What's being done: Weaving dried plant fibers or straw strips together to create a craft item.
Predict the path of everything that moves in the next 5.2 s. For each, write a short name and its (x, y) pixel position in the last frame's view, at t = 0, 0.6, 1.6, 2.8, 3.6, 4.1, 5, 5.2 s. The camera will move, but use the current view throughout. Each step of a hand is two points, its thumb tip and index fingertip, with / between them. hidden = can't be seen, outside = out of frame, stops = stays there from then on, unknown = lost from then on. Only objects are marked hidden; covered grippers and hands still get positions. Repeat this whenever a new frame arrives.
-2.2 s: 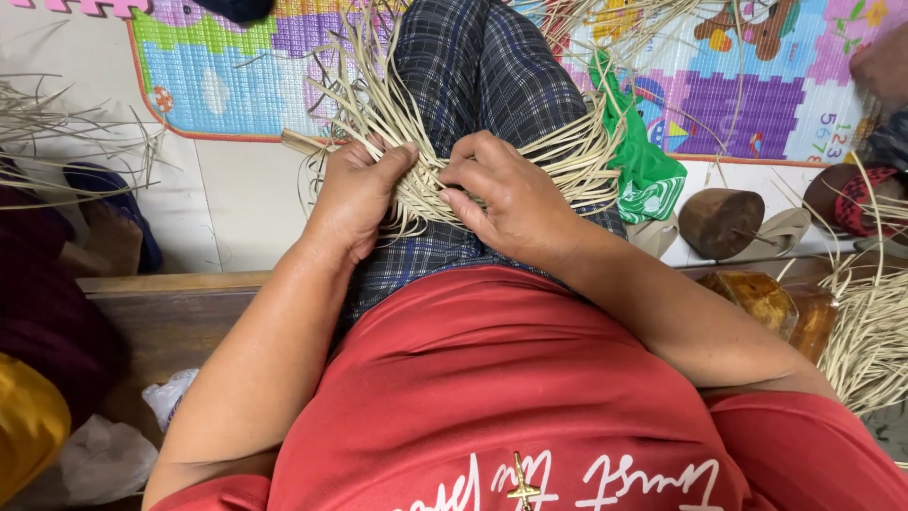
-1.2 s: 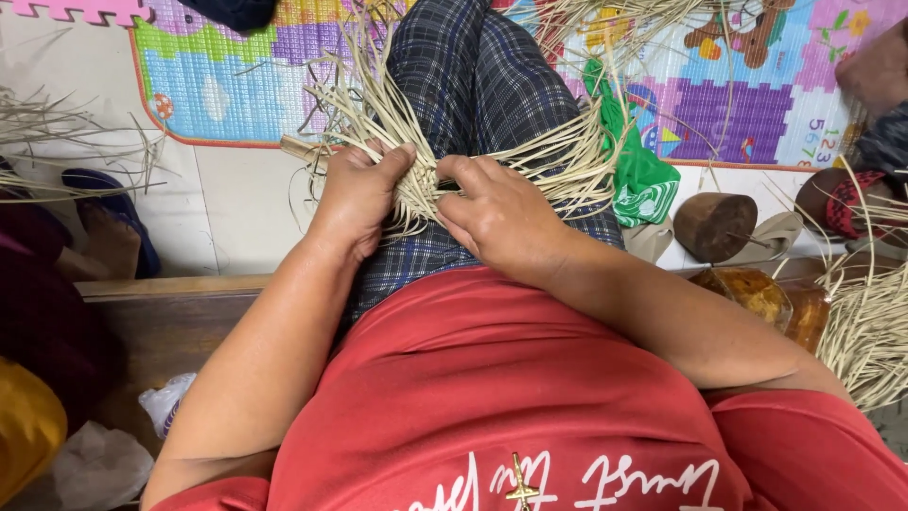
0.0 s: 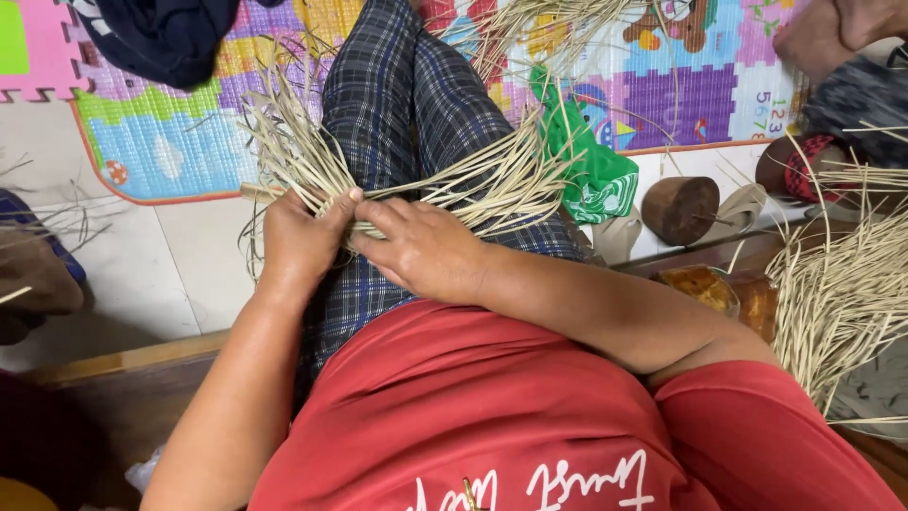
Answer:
partly woven straw piece: (348, 216) (350, 218) (337, 194) (352, 232) (359, 216) (359, 202) (340, 205) (347, 204)
left hand: (362, 196)/(342, 206) (359, 207)/(344, 210) (354, 188)/(337, 199) outside outside outside (353, 212)/(335, 210) (360, 208)/(339, 209)
right hand: (371, 255)/(353, 235) (422, 151)/(428, 122) (543, 177)/(557, 185) (467, 73)/(448, 50) (472, 82)/(460, 71) (488, 110)/(459, 93) (492, 26)/(488, 17) (498, 22)/(498, 19)

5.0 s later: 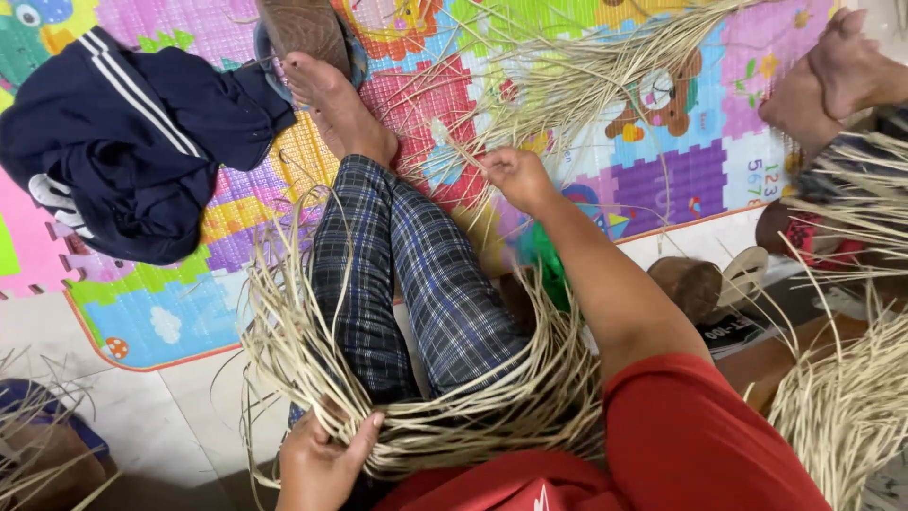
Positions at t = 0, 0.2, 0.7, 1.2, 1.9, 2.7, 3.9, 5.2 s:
partly woven straw piece: (362, 429) (369, 447) outside outside outside stops
single straw strip: (465, 156) (473, 164) (481, 184) (494, 182) (428, 365) (392, 299) (438, 304) (488, 267)
left hand: (375, 420)/(357, 419) (382, 428)/(361, 424) (368, 457)/(318, 428) (373, 447)/(318, 412) (419, 364)/(417, 350) (264, 340)/(272, 333) (368, 356)/(367, 367) (385, 329)/(397, 333)
right hand: (489, 173)/(483, 165) (495, 177)/(493, 173) (508, 190)/(505, 185) (519, 182)/(516, 173) (435, 365)/(440, 363) (518, 263)/(522, 269) (479, 272)/(488, 280) (487, 293)/(482, 291)

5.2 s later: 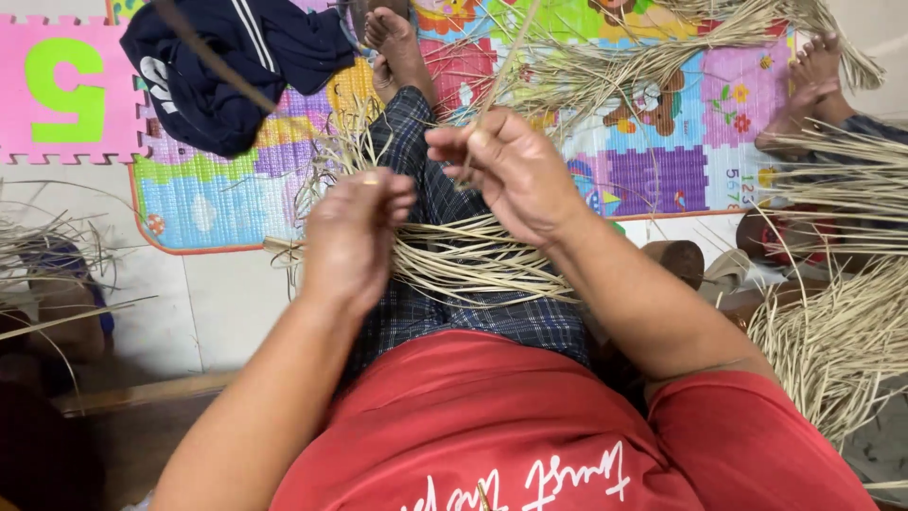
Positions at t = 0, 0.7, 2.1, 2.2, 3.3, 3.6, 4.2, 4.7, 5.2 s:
partly woven straw piece: (394, 253) (394, 253) (394, 253) (394, 253) (394, 253) (394, 253) (394, 253) (368, 238) (371, 235)
single straw strip: (480, 114) (461, 180) (505, 159) (489, 137) (356, 199) (360, 197) (391, 190) (442, 175) (383, 207)
left hand: (372, 174)/(384, 177) (459, 177)/(472, 188) (361, 251)/(372, 255) (302, 233)/(303, 239) (222, 196)/(209, 166) (350, 210)/(346, 206) (369, 213)/(360, 220) (355, 228)/(351, 232) (356, 231)/(352, 232)
right hand: (476, 135)/(471, 132) (469, 148)/(470, 151) (666, 77)/(665, 71) (667, 51)/(657, 58) (394, 199)/(388, 196) (382, 201)/(378, 201) (418, 171)/(428, 181) (536, 122)/(526, 107) (399, 235)/(399, 228)

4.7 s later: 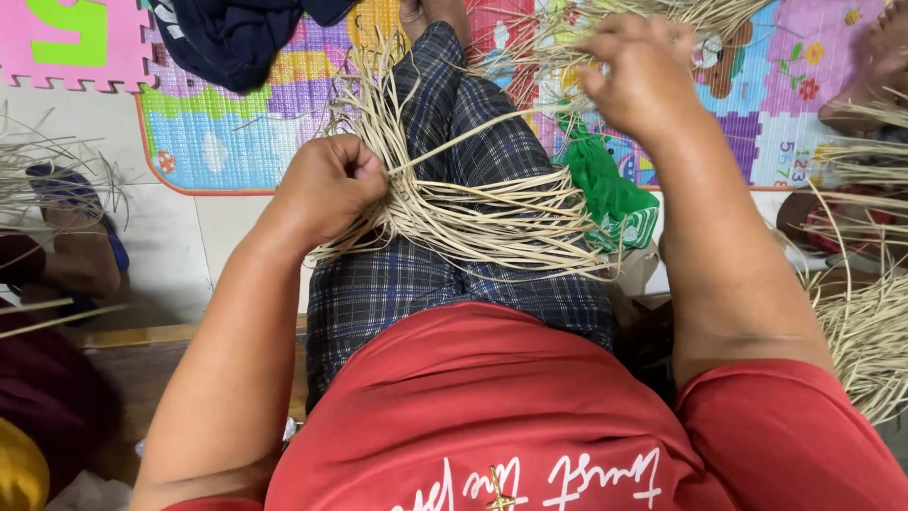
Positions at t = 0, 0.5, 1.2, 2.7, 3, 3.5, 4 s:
partly woven straw piece: (397, 202) (400, 198) (405, 207) (402, 212) stops
single straw strip: (475, 131) (408, 162) hidden hidden hidden hidden hidden
left hand: (375, 183)/(371, 187) (376, 186)/(372, 187) (385, 206)/(384, 208) (397, 214)/(397, 215) stops
right hand: (588, 77)/(578, 59) (424, 195)/(424, 187) (422, 241)/(417, 216) (434, 215)/(408, 198) (427, 196)/(410, 199) (390, 191)/(392, 188) (423, 228)/(431, 230)

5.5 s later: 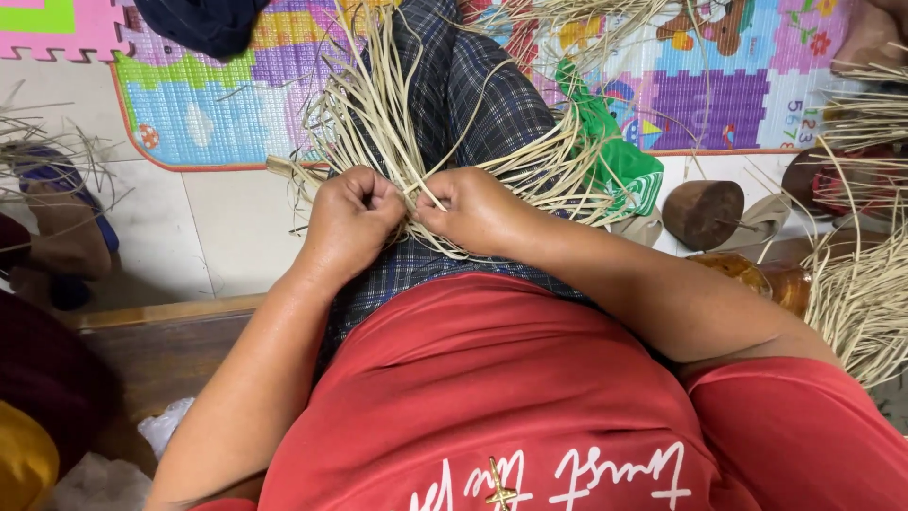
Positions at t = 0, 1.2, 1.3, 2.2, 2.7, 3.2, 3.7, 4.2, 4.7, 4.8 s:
right hand: (424, 219)/(424, 221) (419, 168)/(405, 164) (420, 182)/(416, 182) (411, 179)/(411, 180) (400, 178)/(405, 178) (439, 219)/(442, 222) (439, 218)/(433, 211) (441, 218)/(439, 223) (436, 218)/(442, 226) (435, 216)/(437, 221)

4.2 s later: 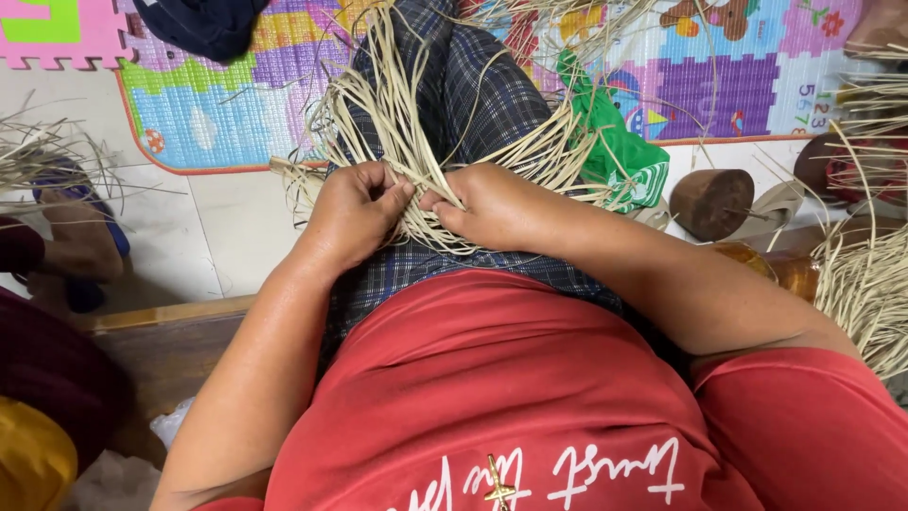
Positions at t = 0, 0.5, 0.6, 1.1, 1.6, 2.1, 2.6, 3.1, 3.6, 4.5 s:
right hand: (439, 213)/(438, 218) (435, 213)/(441, 222) (434, 212)/(436, 216) (439, 194)/(425, 194) (421, 165)/(410, 160) (413, 176)/(411, 178) (436, 213)/(435, 211) (451, 181)/(443, 172) (446, 212)/(453, 221) (437, 180)/(439, 165)

